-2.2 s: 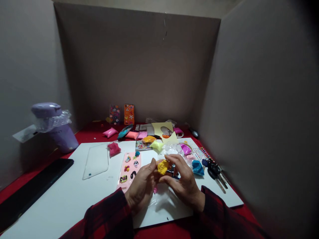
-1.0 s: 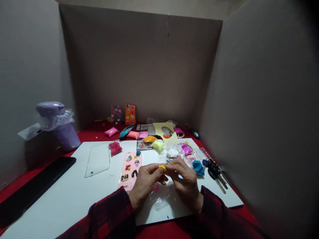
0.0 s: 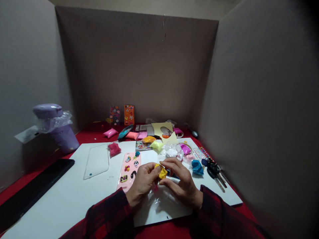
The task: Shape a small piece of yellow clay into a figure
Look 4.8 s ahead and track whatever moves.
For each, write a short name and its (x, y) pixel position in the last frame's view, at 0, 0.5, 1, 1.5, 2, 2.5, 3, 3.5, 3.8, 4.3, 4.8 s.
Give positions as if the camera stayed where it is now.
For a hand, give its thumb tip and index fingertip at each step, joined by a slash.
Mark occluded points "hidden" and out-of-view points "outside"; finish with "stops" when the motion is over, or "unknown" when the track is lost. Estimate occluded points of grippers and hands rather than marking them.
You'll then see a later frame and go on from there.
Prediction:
left hand: (165, 165)/(162, 174) (161, 161)/(164, 176) (158, 161)/(172, 174) (168, 166)/(173, 178) (166, 166)/(166, 177) (164, 165)/(163, 175) (159, 160)/(167, 171) (162, 165)/(166, 165) (163, 165)/(164, 169) (159, 160)/(162, 170) (162, 164)/(162, 162)
right hand: (162, 180)/(161, 164) (163, 174)/(163, 160) (166, 170)/(163, 168) (171, 171)/(165, 169) (169, 176)/(163, 162) (166, 177)/(162, 165) (170, 171)/(163, 162) (168, 171)/(163, 160) (167, 174)/(161, 163) (168, 171)/(161, 162) (167, 171)/(162, 161)

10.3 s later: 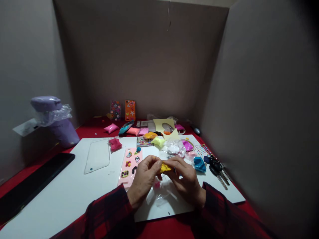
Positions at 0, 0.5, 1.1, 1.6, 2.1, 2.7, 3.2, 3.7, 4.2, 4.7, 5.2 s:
left hand: (163, 160)/(163, 166) (165, 163)/(161, 164) (163, 159)/(161, 161) (165, 162)/(163, 163) (165, 164)/(164, 164) (163, 161)/(162, 161) (163, 160)/(162, 161) (163, 161)/(161, 161) (164, 160)/(162, 162) (168, 162)/(168, 160) (175, 168)/(170, 174)
right hand: (167, 170)/(163, 163) (168, 171)/(164, 164) (168, 169)/(162, 158) (167, 170)/(162, 161) (168, 168)/(164, 163) (169, 166)/(167, 155) (169, 165)/(167, 168) (170, 164)/(169, 168) (171, 163)/(169, 169) (175, 164)/(169, 155) (173, 165)/(170, 167)

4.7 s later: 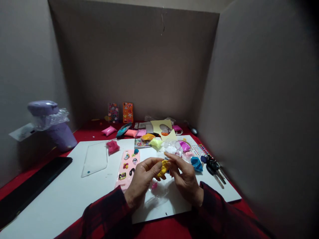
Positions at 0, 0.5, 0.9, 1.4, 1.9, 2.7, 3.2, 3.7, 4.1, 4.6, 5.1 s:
yellow clay piece: (164, 168) (165, 169) (165, 181) (163, 165) (167, 163) (166, 165) (166, 164) (166, 163) stops
left hand: (163, 163)/(164, 160) (170, 168)/(166, 175) (171, 170)/(168, 176) (164, 159)/(163, 166) (141, 169)/(144, 167) (128, 187)/(126, 191) (132, 143)/(132, 145) unknown
right hand: (171, 165)/(165, 155) (169, 166)/(166, 167) (169, 167)/(165, 162) (162, 171)/(163, 168) (168, 166)/(168, 161) (168, 169)/(167, 165) (168, 169)/(167, 164) (169, 167)/(167, 161) (170, 165)/(166, 158) (169, 167)/(166, 161) (168, 165)/(166, 161)

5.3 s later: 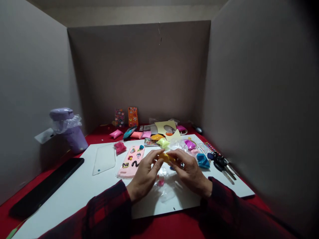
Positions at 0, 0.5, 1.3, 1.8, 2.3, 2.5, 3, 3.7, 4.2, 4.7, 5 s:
yellow clay piece: (166, 158) (159, 162) (164, 169) (163, 158) (166, 160) (170, 158) stops
left hand: (163, 158)/(165, 150) (159, 158)/(156, 157) (163, 169)/(165, 172) (162, 160)/(165, 156) (160, 170)/(165, 160) (158, 168)/(167, 158) (158, 182)/(173, 165) (159, 186)/(176, 164) (155, 163)/(165, 153) (152, 156)/(163, 152) (153, 155)/(160, 148)
right hand: (170, 160)/(168, 155) (165, 166)/(165, 163) (165, 164)/(165, 168) (166, 164)/(166, 153) (166, 167)/(167, 156) (170, 164)/(172, 153) (170, 162)/(170, 157) (175, 161)/(172, 155) (172, 162)/(168, 158) (174, 161)/(171, 155) (173, 160)/(170, 155)

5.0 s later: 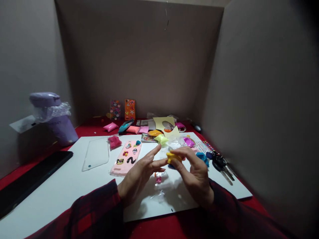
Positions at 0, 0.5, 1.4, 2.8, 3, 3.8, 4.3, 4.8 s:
yellow clay piece: (172, 158) (172, 158) (156, 168) (146, 183) (172, 170) (172, 161) (183, 152) (170, 159)
left hand: (153, 154)/(160, 146) (149, 148)/(166, 146) (144, 145)/(167, 148) (145, 146)/(170, 149) (141, 143)/(166, 143) (132, 140)/(162, 138) (137, 142)/(161, 141) (136, 141)/(166, 148)
right hand: (175, 159)/(172, 154) (175, 162)/(171, 158) (165, 173)/(158, 171) (156, 187)/(145, 183) (174, 174)/(172, 170) (175, 166)/(171, 161) (186, 157)/(185, 151) (178, 161)/(174, 158)

